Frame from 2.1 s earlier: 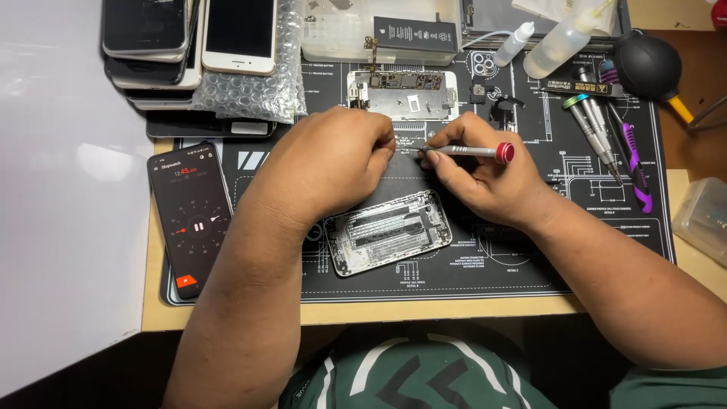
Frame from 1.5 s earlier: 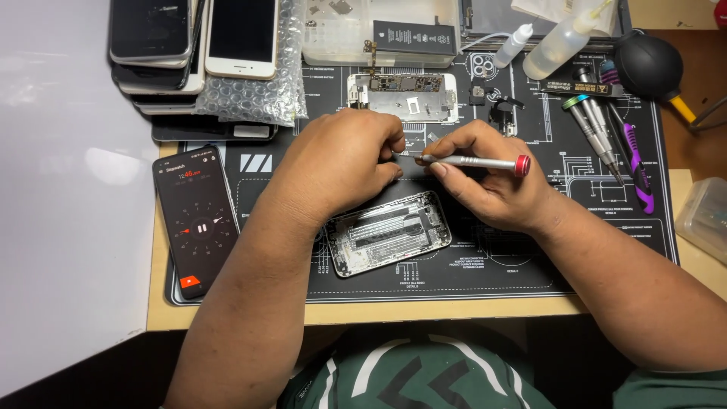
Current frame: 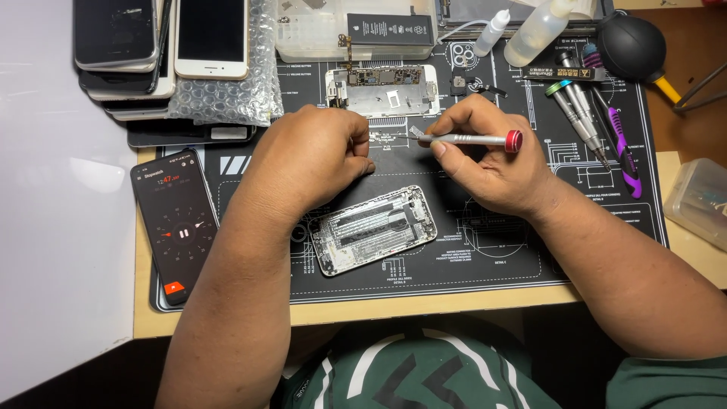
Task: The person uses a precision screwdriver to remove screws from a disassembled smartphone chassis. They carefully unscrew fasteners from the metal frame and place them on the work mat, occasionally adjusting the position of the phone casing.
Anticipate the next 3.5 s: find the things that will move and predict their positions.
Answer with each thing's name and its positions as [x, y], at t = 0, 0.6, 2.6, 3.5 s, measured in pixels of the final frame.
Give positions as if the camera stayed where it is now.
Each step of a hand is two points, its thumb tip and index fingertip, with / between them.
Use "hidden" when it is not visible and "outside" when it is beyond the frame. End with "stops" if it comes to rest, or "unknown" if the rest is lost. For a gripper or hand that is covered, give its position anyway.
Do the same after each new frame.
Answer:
silver precision screwdriver with red cap: [468, 140] [514, 118] hidden hidden
left hand: [360, 161]/[353, 164] [377, 161]/[369, 163] [356, 144]/[337, 169] [353, 142]/[336, 168]
right hand: [438, 140]/[440, 135] [477, 117]/[484, 106] [550, 355]/[594, 348] [540, 330]/[598, 321]

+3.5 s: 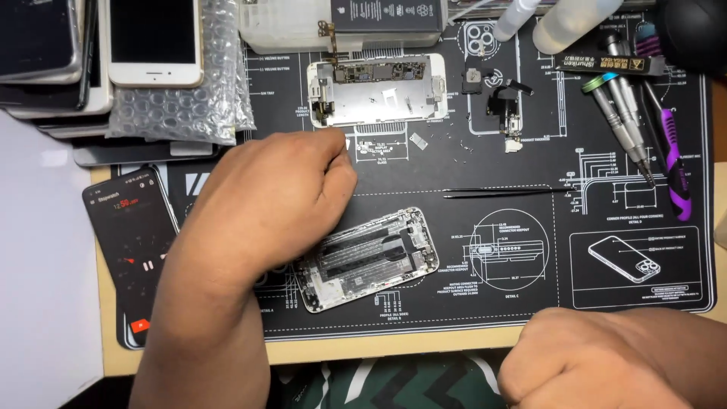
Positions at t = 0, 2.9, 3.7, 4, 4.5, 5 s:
silver precision screwdriver with red cap: hidden hidden [527, 151] [509, 179] [503, 184] [496, 184]
left hand: [334, 166]/[316, 194] [340, 198]/[329, 208] [384, 182]/[376, 182] [385, 184]/[383, 181] [389, 185]/[385, 182] [389, 189]/[383, 183]

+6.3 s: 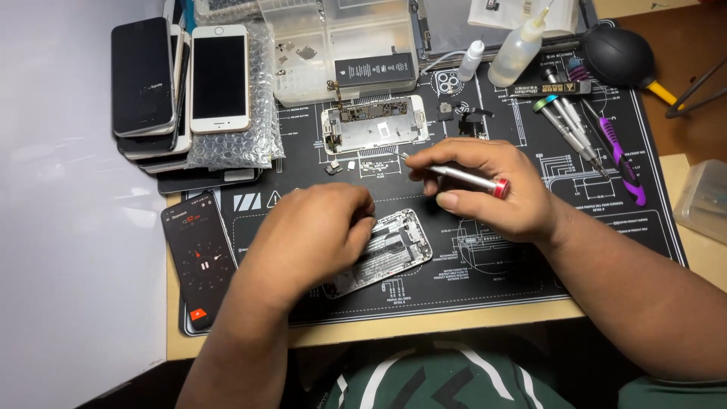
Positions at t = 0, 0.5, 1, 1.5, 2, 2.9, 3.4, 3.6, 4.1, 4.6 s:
silver precision screwdriver with red cap: [460, 174] [433, 237] [408, 245] [411, 244] [411, 245] [415, 242] [414, 250] [405, 242] [405, 241] [414, 248]
left hand: [364, 220]/[363, 218] [356, 231]/[354, 232] [360, 227]/[359, 226] stops
right hand: [437, 197]/[413, 172] [452, 263]/[434, 250] [424, 256]/[415, 250] [422, 259]/[420, 259] [421, 257]/[420, 259] [414, 248]/[411, 238] [406, 256]/[414, 243] [409, 251]/[416, 247] [410, 250]/[421, 253] [405, 253]/[422, 248]

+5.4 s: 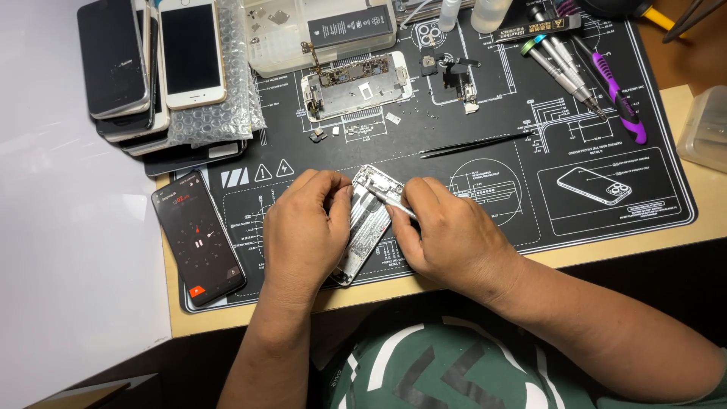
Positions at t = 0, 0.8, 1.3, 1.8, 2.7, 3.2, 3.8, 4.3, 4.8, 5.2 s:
silver precision screwdriver with red cap: [401, 208] [402, 207] [455, 152] [413, 143] [410, 95] [401, 104] [392, 134] [390, 139] [390, 141] [404, 169]
left hand: [344, 191]/[350, 190] [343, 191]/[348, 190] [339, 209]/[361, 176] [332, 216]/[362, 176] [338, 192]/[348, 178] [331, 192]/[340, 179] [348, 189]/[338, 175] [340, 184]/[344, 182] [340, 185]/[343, 183] [322, 191]/[328, 184]
right hand: [395, 210]/[410, 211] [396, 209]/[409, 212] [443, 157]/[466, 164] [415, 147]/[409, 127] [383, 115]/[379, 113] [381, 121]/[378, 118] [370, 152]/[360, 147] [369, 160]/[361, 154] [369, 160]/[361, 157] [390, 179]/[374, 171]

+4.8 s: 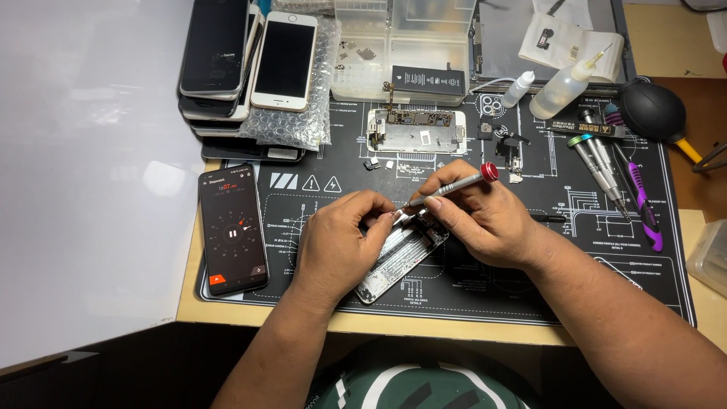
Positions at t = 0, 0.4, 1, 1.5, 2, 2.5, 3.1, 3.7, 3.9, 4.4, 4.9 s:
silver precision screwdriver with red cap: [450, 189] [463, 219] [425, 258] [423, 256] [417, 257] stops
left hand: [389, 215]/[391, 214] [369, 215]/[375, 211] [376, 227]/[380, 226] stops
right hand: [427, 200]/[418, 195] [448, 223]/[434, 212] [428, 270]/[427, 265] [426, 271]/[422, 264] [419, 272]/[419, 267] [410, 281]/[428, 272] [411, 276]/[430, 264] [422, 271]/[439, 275] [417, 272]/[431, 275] stops

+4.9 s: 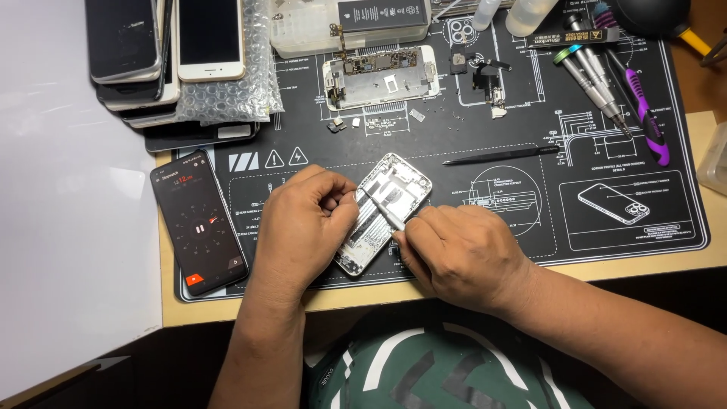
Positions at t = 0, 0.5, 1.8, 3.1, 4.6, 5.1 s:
silver precision screwdriver with red cap: [396, 223] [395, 224] [474, 167] [472, 106] [454, 121] [449, 127]
left hand: [348, 197]/[354, 195] [349, 197]/[354, 194] [361, 186]/[360, 186] [359, 185]/[366, 177] [351, 190]/[374, 163] [350, 187]/[370, 163]
right hand: [400, 235]/[416, 241] [397, 238]/[412, 240] [468, 172]/[464, 163] [460, 121]/[459, 107] [435, 132]/[426, 123] [429, 133]/[419, 126]

